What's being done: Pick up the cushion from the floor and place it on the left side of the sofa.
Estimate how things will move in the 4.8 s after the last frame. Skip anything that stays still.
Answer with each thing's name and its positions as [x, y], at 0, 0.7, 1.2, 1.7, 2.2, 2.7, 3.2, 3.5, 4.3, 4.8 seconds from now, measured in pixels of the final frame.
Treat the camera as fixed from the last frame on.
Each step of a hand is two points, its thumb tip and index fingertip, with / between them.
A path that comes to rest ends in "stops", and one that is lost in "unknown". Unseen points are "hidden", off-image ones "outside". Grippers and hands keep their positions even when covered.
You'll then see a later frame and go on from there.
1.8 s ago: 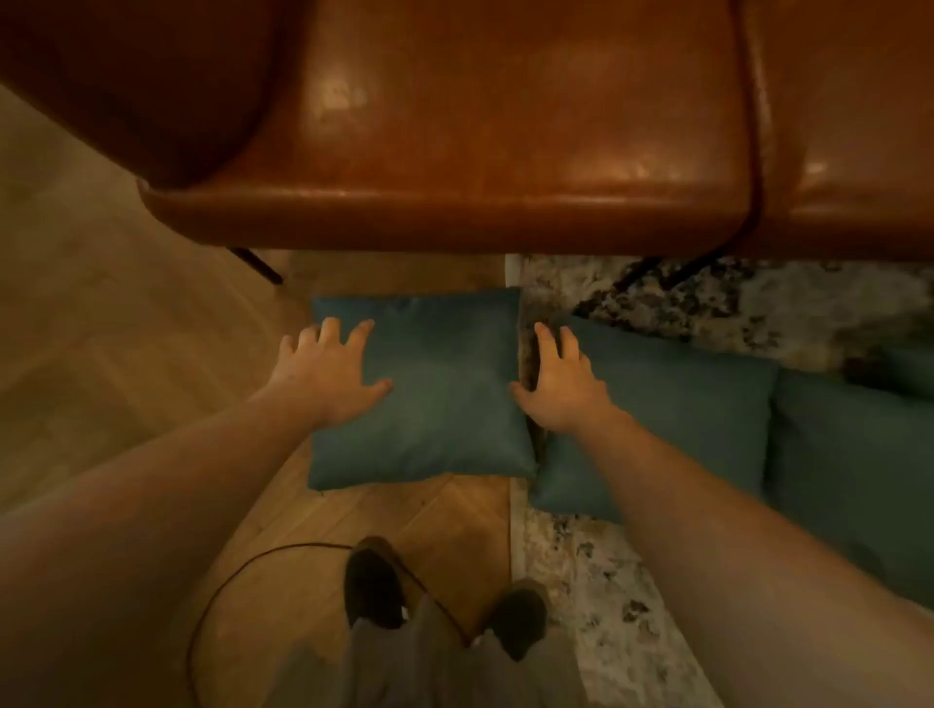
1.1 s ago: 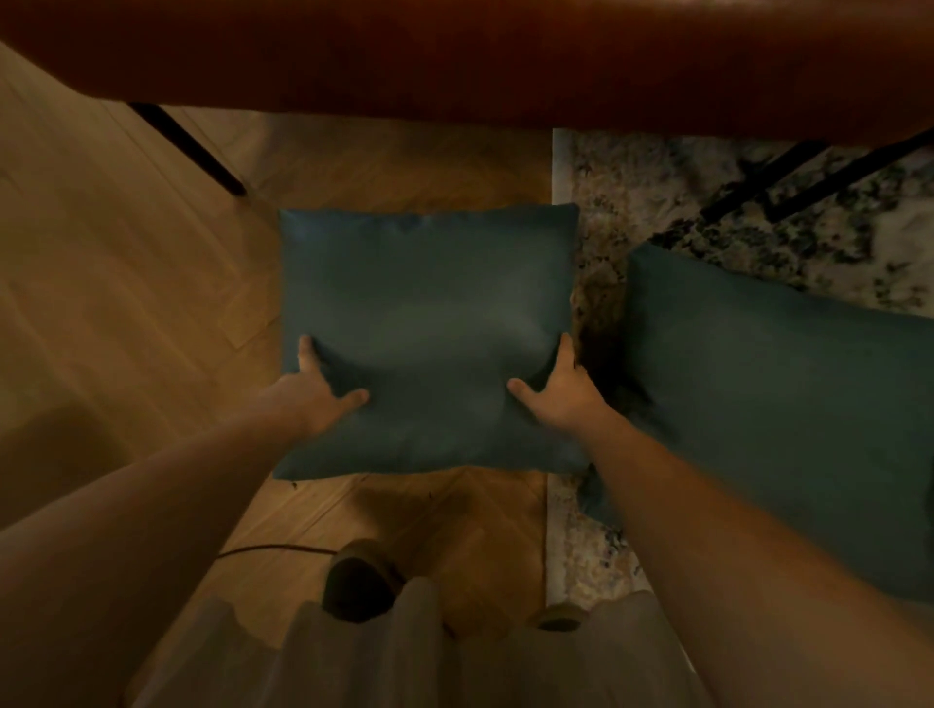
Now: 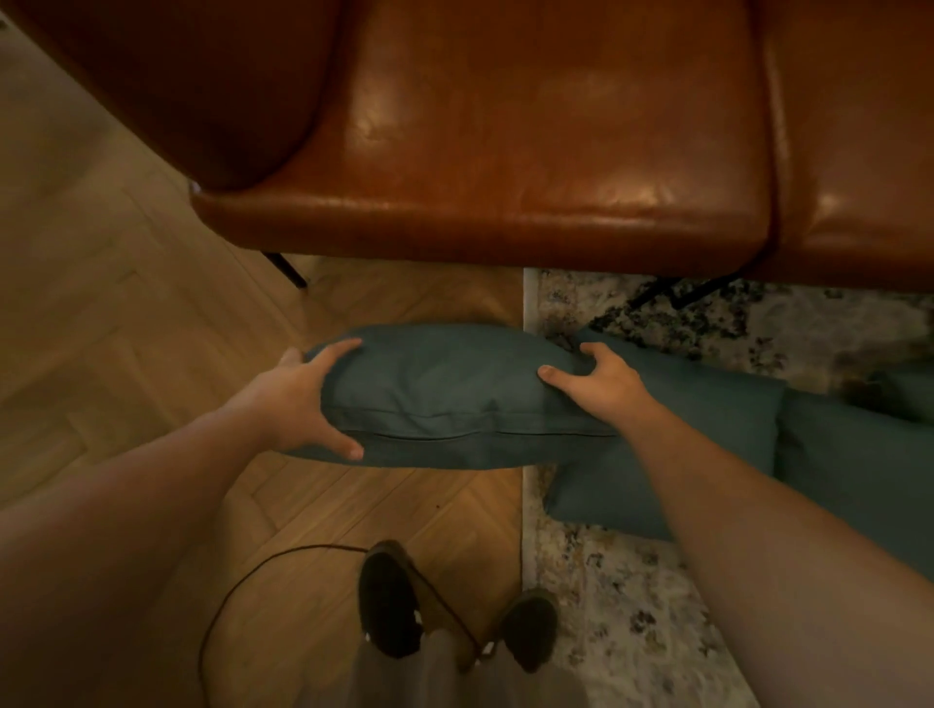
teal square cushion: [450, 394] [464, 294] [494, 146] [456, 20] [488, 9] outside outside outside outside [489, 5]
left hand: [371, 456]/[359, 340] [325, 350]/[342, 111] outside outside outside outside outside outside outside outside
right hand: [537, 363]/[579, 343] [704, 214]/[688, 219] outside outside outside outside outside outside outside outside

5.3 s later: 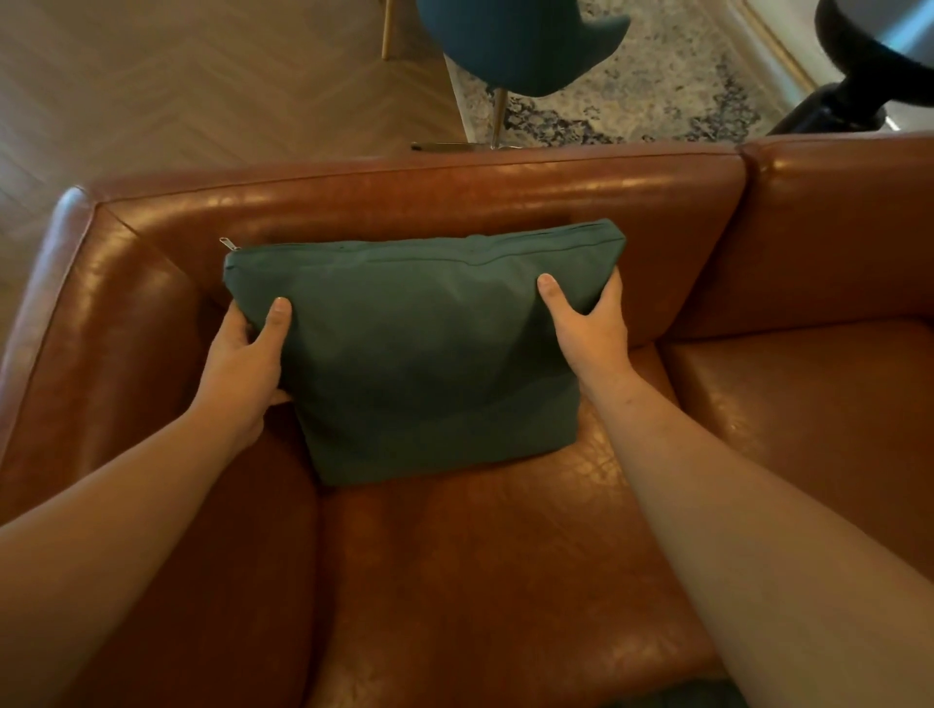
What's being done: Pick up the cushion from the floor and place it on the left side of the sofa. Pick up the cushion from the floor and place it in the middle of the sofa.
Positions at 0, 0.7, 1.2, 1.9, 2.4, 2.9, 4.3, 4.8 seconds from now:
teal square cushion: [430, 353] [398, 314] stops
left hand: [280, 298]/[264, 280] [521, 419]/[504, 349] [774, 681]/[747, 581] outside outside outside outside outside
right hand: [540, 276]/[603, 259] [643, 402]/[713, 353] outside outside outside outside outside outside

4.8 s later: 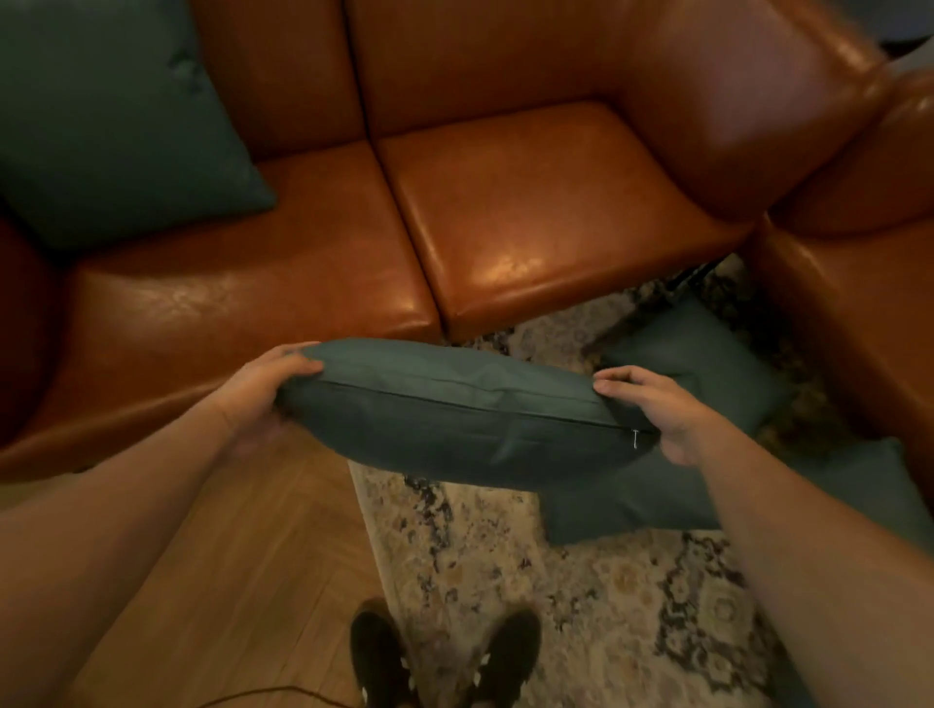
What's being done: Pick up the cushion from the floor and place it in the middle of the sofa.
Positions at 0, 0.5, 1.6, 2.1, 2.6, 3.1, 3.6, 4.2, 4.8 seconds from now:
teal square cushion: [470, 413] [476, 343] [383, 193] [380, 159] [371, 150] [364, 151] [373, 164] [375, 164] [375, 180]
left hand: [329, 363]/[328, 352] [341, 279]/[295, 268] outside/[167, 31] outside outside outside outside outside outside/[211, 6]
right hand: [590, 388]/[593, 387] [632, 279]/[691, 233] outside outside outside outside outside outside outside

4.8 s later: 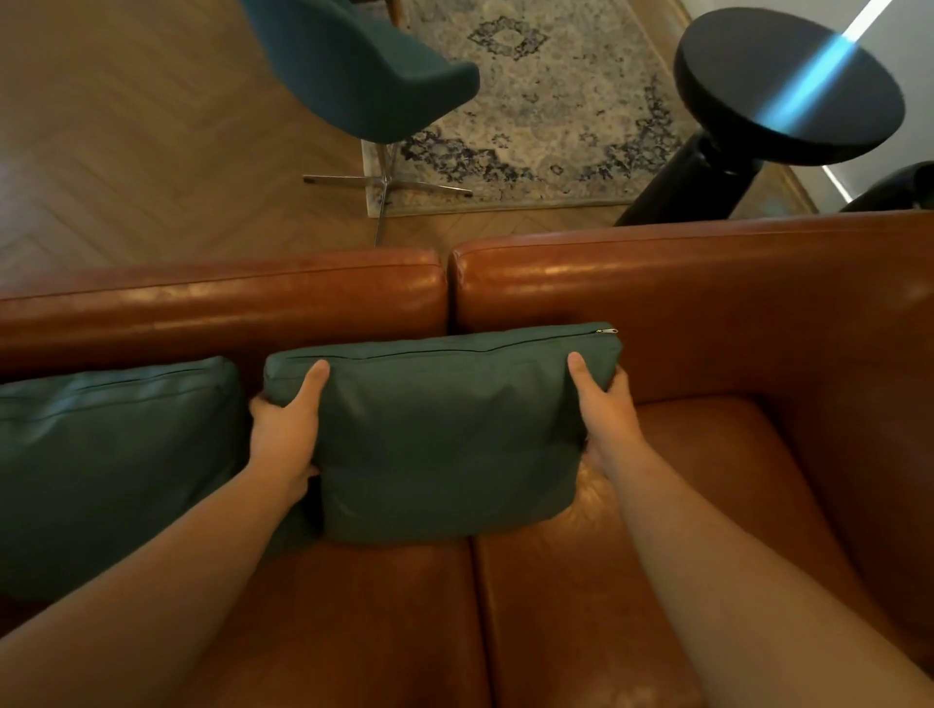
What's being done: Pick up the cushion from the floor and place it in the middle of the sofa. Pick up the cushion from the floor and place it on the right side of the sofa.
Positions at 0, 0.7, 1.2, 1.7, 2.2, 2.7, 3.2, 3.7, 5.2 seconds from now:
teal square cushion: [445, 434] [446, 426] [448, 422] [447, 373] stops
left hand: [320, 359]/[273, 379] [337, 363]/[261, 364] [420, 398]/[379, 336] [579, 613]/[507, 479] outside unknown
right hand: [567, 352]/[601, 356] [565, 363]/[618, 354] [566, 410]/[617, 355] [702, 581]/[760, 486] outside outside outside outside outside

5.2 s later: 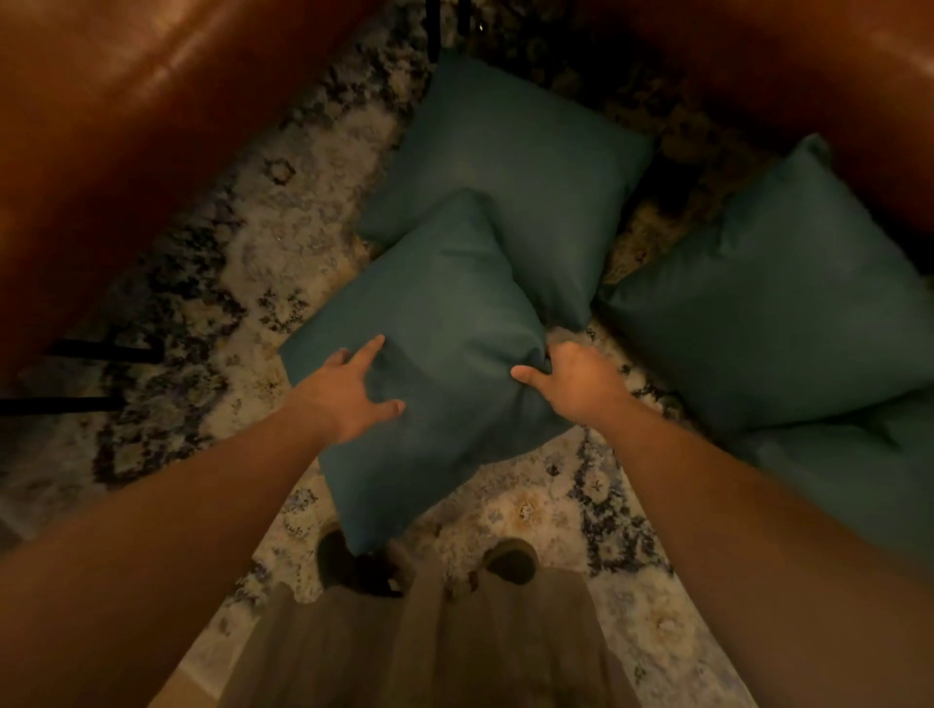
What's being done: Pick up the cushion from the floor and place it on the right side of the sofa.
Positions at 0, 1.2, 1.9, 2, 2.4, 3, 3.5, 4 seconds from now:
teal square cushion: [426, 365] [381, 237] [263, 230] [229, 204] [74, 25] outside outside outside
left hand: [407, 402]/[378, 330] [110, 208]/[82, 205] unknown
right hand: [510, 364]/[542, 362] outside/[556, 34] outside outside unknown

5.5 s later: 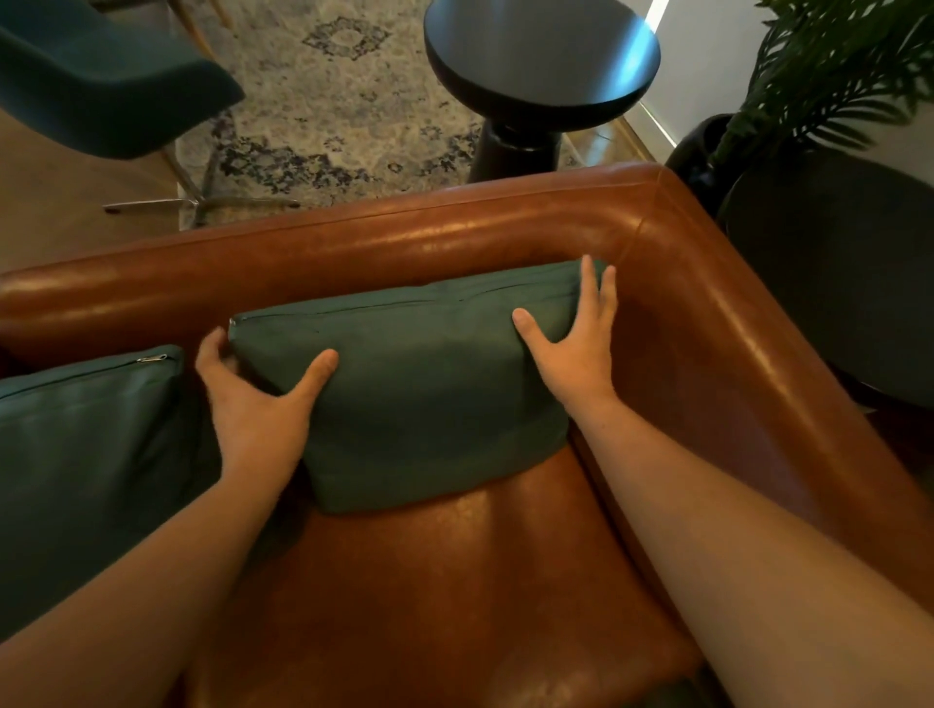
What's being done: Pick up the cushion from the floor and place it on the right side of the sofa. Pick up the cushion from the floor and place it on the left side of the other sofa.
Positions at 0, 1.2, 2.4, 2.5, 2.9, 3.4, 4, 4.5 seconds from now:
teal square cushion: [426, 387] [412, 391] [375, 297] [375, 297] [375, 297] [375, 297] [375, 297] hidden
left hand: [336, 354]/[232, 326] [312, 374]/[211, 319] outside/[641, 561] outside outside outside outside outside
right hand: [518, 312]/[584, 258] [508, 327]/[581, 302] [854, 703]/[918, 613] outside outside outside outside outside

